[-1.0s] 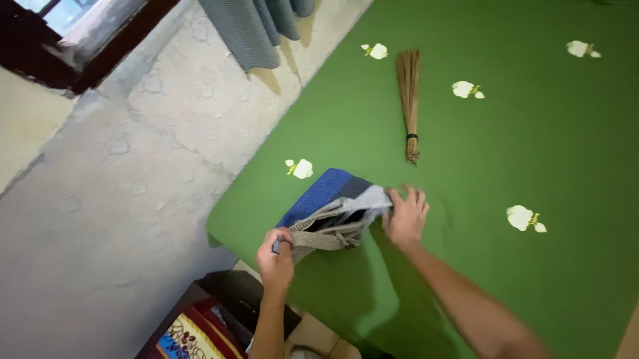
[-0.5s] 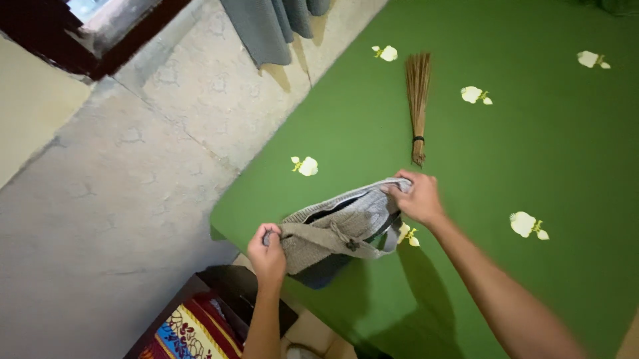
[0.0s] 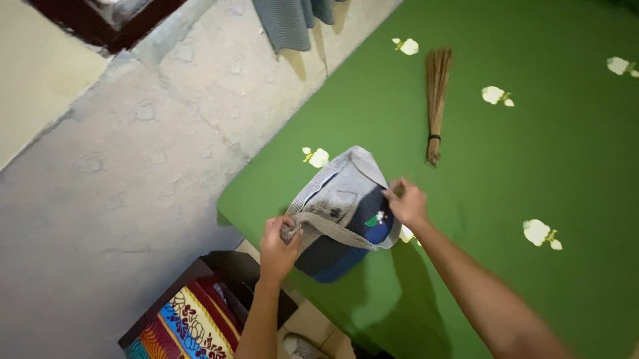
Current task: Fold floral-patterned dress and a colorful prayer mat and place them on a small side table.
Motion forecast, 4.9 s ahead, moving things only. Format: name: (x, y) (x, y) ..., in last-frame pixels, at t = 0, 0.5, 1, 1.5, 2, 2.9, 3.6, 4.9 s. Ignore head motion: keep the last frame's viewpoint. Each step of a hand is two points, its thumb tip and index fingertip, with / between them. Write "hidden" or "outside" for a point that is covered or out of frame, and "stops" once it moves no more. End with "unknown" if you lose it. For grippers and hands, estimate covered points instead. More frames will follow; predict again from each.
grey and blue striped crochet bag: (339, 215) (324, 234) (319, 235) (319, 238) (319, 242) (347, 243) (381, 245) (404, 235)
left hand: (299, 230)/(289, 222) (273, 247)/(265, 235) (267, 252)/(257, 245) (297, 277)/(295, 263) (302, 285)/(305, 270) (373, 291)/(367, 273) (340, 240)/(336, 253) (368, 227)/(376, 232)
right hand: (384, 193)/(391, 190) (368, 238)/(373, 205) (327, 220)/(329, 213) (285, 210)/(280, 220) (297, 232)/(297, 226) (385, 240)/(382, 230) (430, 223)/(437, 211) (431, 245)/(435, 230)

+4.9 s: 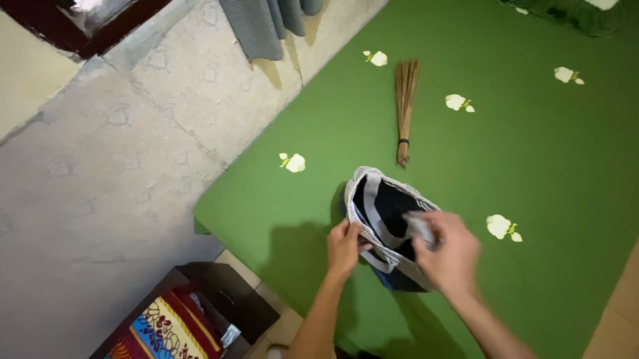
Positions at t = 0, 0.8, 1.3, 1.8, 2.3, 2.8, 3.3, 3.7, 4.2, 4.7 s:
grey and blue striped crochet bag: (391, 229) (390, 239) (404, 248) (387, 245) (392, 229) (339, 242) outside outside outside outside
left hand: (356, 224)/(365, 228) (329, 204)/(349, 186) (346, 193)/(365, 185) (342, 213)/(330, 200) (344, 225)/(333, 217) (293, 265)/(290, 257) outside outside outside outside
right hand: (417, 237)/(420, 222) (424, 290)/(440, 272) (445, 289)/(447, 279) (451, 221)/(454, 208) (432, 225)/(440, 222) (382, 223)/(387, 214) (189, 301)/(195, 289) (157, 312)/(163, 303) (132, 325)/(135, 300) (127, 341)/(99, 337)

